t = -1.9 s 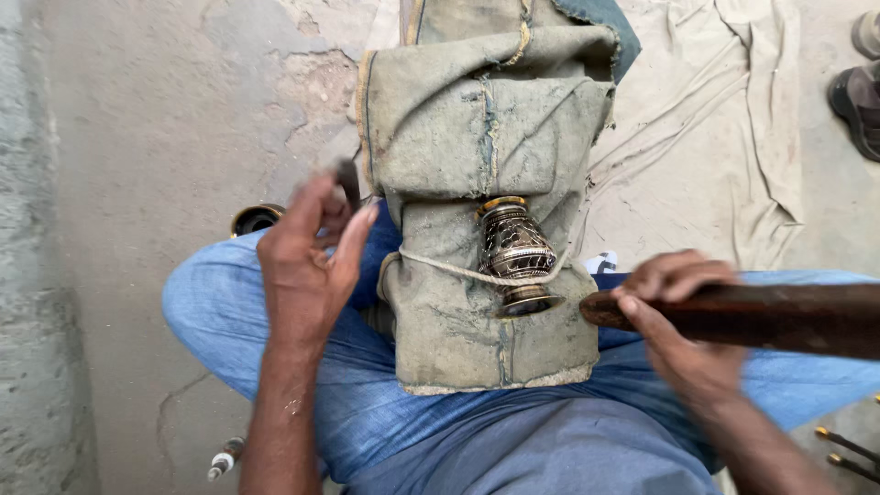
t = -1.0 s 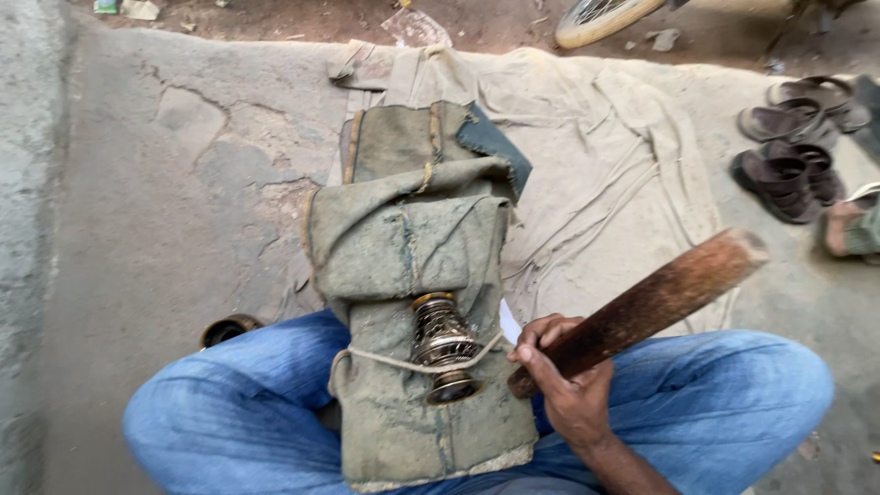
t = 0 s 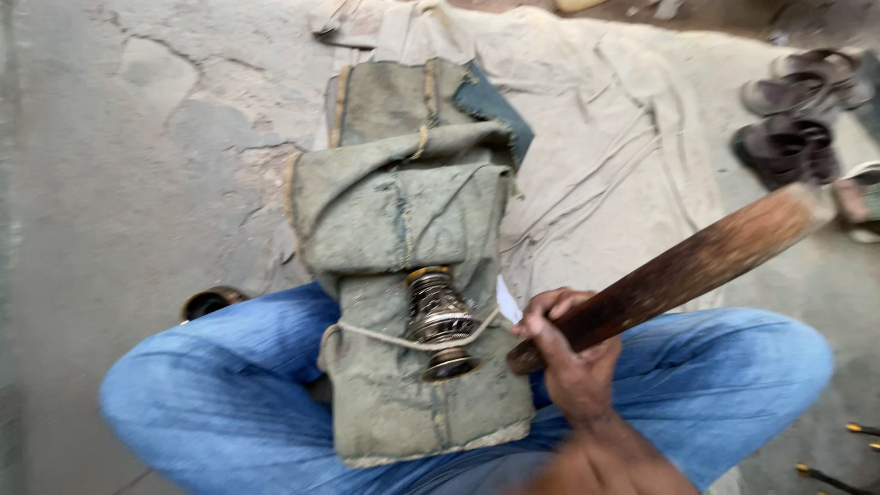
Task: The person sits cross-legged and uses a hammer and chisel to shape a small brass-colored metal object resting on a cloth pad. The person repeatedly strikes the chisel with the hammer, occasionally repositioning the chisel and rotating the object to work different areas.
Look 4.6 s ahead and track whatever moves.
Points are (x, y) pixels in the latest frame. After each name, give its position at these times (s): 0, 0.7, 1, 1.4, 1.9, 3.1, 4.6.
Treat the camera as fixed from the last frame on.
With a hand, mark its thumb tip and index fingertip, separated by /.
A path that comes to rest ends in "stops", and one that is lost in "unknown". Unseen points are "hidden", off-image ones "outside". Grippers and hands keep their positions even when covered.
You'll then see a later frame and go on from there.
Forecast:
wooden mallet stick: (670, 279) (665, 270) (681, 326) (661, 276) (620, 335) (605, 336) (634, 347)
dark metal chisel: hidden hidden (557, 493) (422, 277) (484, 283) (500, 297) (503, 303)
left hand: (600, 401)/(586, 377) (549, 488)/(546, 484) (543, 475)/(540, 460) (446, 311)/(429, 267) (484, 317)/(484, 270) (490, 319)/(504, 277) (491, 328)/(520, 284)
right hand: (534, 322)/(556, 311) (536, 315)/(555, 307) (533, 342)/(562, 330) (577, 344)/(594, 310) (589, 420)/(593, 369) (630, 389)/(631, 355) (622, 417)/(638, 394)

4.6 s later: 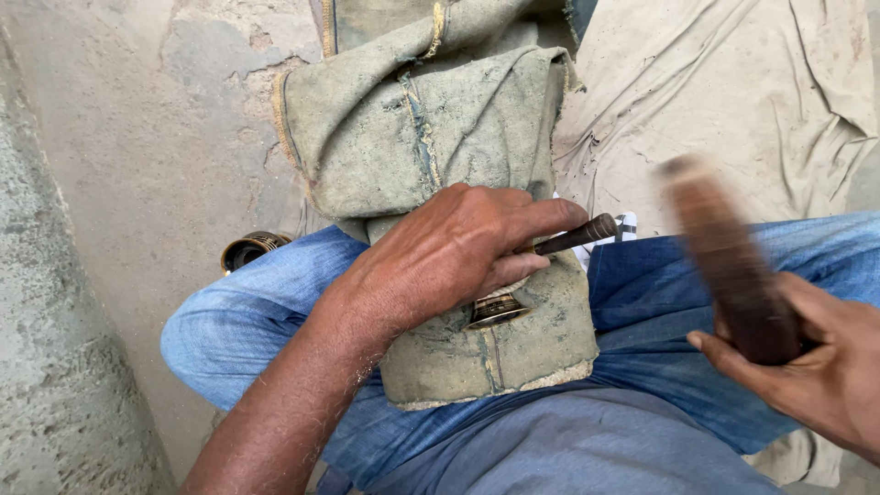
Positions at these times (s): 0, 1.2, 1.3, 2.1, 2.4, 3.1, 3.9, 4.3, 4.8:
wooden mallet stick: (730, 268) (692, 286) (722, 290) (706, 172) (710, 160) (741, 192) (838, 153) (800, 179) (771, 209)
dark metal chisel: (561, 241) (569, 245) (546, 225) (504, 234) (510, 232) (521, 233) (531, 238) stops
left hand: (546, 272)/(583, 215) (550, 270)/(590, 217) (540, 264)/(563, 206) (512, 261)/(495, 208) (513, 260)/(499, 212) (516, 266)/(518, 207) (522, 267)/(534, 212) (524, 269)/(539, 213) (524, 270)/(544, 215)
right hand: (708, 350)/(731, 323) (686, 369)/(715, 336) (680, 361)/(695, 317) (770, 200)/(759, 163) (750, 215)/(739, 178) (756, 232)/(764, 192) (775, 251)/(761, 206) (752, 249)/(760, 219) (759, 247)/(769, 203)

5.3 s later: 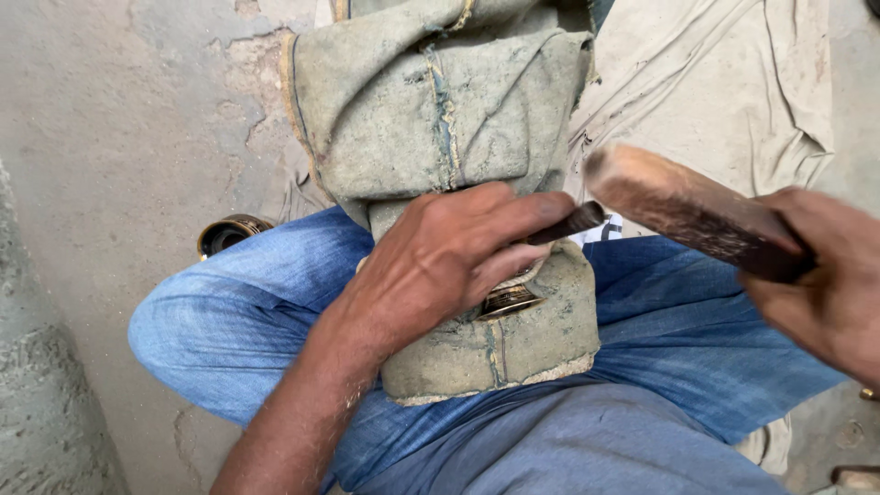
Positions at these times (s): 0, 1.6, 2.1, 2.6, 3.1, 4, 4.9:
wooden mallet stick: (705, 217) (711, 194) (803, 164) (785, 191) (733, 200) (645, 214) (825, 98)
dark metal chisel: (560, 227) (522, 229) (528, 233) (536, 234) (540, 237) (509, 216) (514, 218)
left hand: (540, 257)/(559, 202) (522, 263)/(518, 205) (526, 265)/(530, 208) (528, 266)/(540, 208) (527, 269)/(543, 212) (509, 259)/(517, 196) (522, 258)/(526, 196)
right hand: (741, 254)/(745, 225) (787, 197)/(792, 148) (803, 238)/(783, 182) (789, 232)/(773, 196) (787, 226)/(795, 177) (711, 264)/(690, 211) (788, 180)/(787, 174)

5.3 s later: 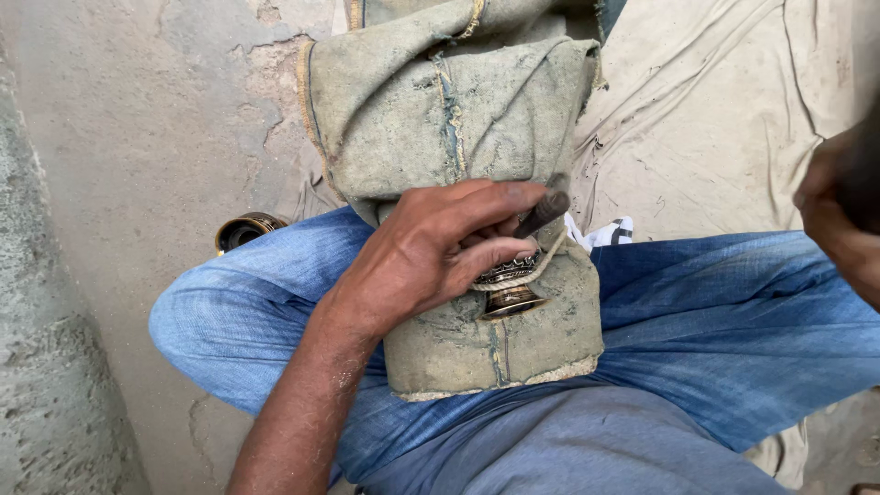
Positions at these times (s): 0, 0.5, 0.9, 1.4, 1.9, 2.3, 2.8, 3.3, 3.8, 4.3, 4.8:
wooden mallet stick: (863, 165) (709, 193) (834, 185) (757, 201) (800, 203) (817, 295) (701, 239) (551, 212) (551, 206) (639, 160) (831, 88)
dark metal chisel: (536, 219) (538, 217) (555, 206) (555, 211) (582, 204) (584, 210) (577, 215) (480, 359) (403, 296) (450, 223) (488, 230)
small engraved brass vase: (506, 268) (506, 268) (506, 268) (506, 268) (506, 268) (506, 268) (506, 268) (501, 259) (496, 250) (499, 276) (499, 276)
left hand: (530, 255)/(545, 192) (533, 256)/(545, 193) (549, 245)/(565, 179) (549, 254)/(564, 191) (567, 245)/(592, 185) (572, 251)/(596, 192) (564, 260)/(583, 207) (492, 330)/(480, 307) (416, 295)/(412, 264) (478, 253)/(464, 219) (505, 254)/(481, 205)
right hand: (787, 199)/(800, 207) (754, 215)/(764, 196) (726, 266)/(760, 262) (729, 266)/(745, 225) (718, 293)/(738, 263) (780, 246)/(779, 261) (714, 310)/(729, 278) (583, 289)/(552, 242) (559, 273)/(528, 230) (598, 249)/(601, 216) (760, 224)/(773, 187)

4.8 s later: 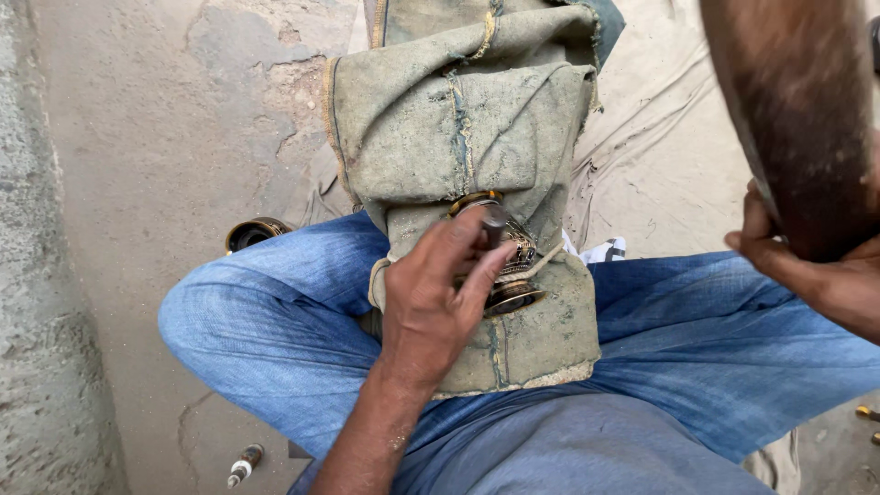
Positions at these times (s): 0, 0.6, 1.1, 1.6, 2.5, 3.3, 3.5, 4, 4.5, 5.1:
wooden mallet stick: (800, 117) (716, 142) (698, 175) (679, 202) (718, 195) (729, 213) (780, 196) (769, 251) (757, 239) (686, 253)
dark metal chisel: (492, 231) (496, 227) (503, 227) (511, 231) (519, 234) (524, 234) (527, 235) (564, 214) (581, 214) (581, 217)
left hand: (507, 254)/(487, 208) (512, 253)/(491, 201) (511, 255)/(496, 201) (516, 258)/(505, 204) (516, 263)/(517, 208) (515, 263)/(526, 213) (519, 262)/(528, 214) (562, 244)/(561, 194) (565, 247)/(582, 199) (568, 247)/(587, 198)
right hand: (743, 239)/(753, 204) (796, 192)/(790, 137) (774, 216)/(751, 196) (784, 229)/(761, 190) (767, 223)/(775, 182) (790, 227)/(778, 220) (771, 237)/(778, 214) (642, 282)/(677, 244) (695, 344)/(709, 290) (706, 338)/(717, 292)

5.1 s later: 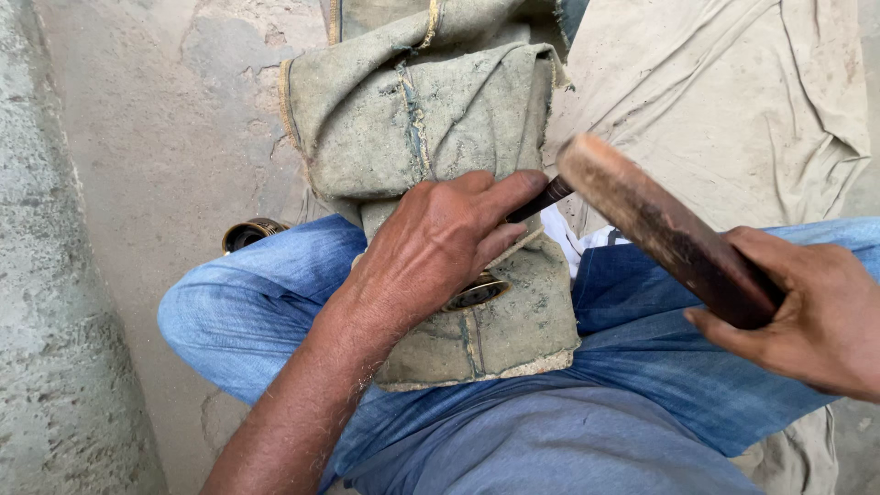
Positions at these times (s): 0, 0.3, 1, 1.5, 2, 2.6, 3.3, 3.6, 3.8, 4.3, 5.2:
wooden mallet stick: (674, 234) (721, 225) (754, 226) (677, 265) (714, 271) (697, 274) (750, 190) (680, 122) (615, 185) (593, 144) (699, 193)
dark metal chisel: (535, 203) (537, 203) (540, 209) (539, 212) (535, 213) (536, 218) (471, 197) (478, 205) (478, 213) (488, 207) (498, 211)
left hand: (523, 234)/(540, 184) (525, 234)/(542, 184) (527, 238)/(546, 193) (523, 245)/(547, 195) (521, 245)/(547, 192) (520, 248)/(555, 200) (482, 233)/(463, 179) (484, 235)/(470, 185) (483, 236)/(471, 186) (486, 238)/(482, 186) (491, 244)/(500, 189)
right hand: (696, 321)/(707, 274) (674, 308)/(697, 266) (689, 336)/(705, 293) (684, 342)/(709, 310) (682, 344)/(705, 310) (676, 350)/(700, 321) (694, 305)/(713, 271) (733, 202)/(734, 158) (710, 213)/(691, 158) (675, 203)/(663, 145) (744, 246)/(742, 219)

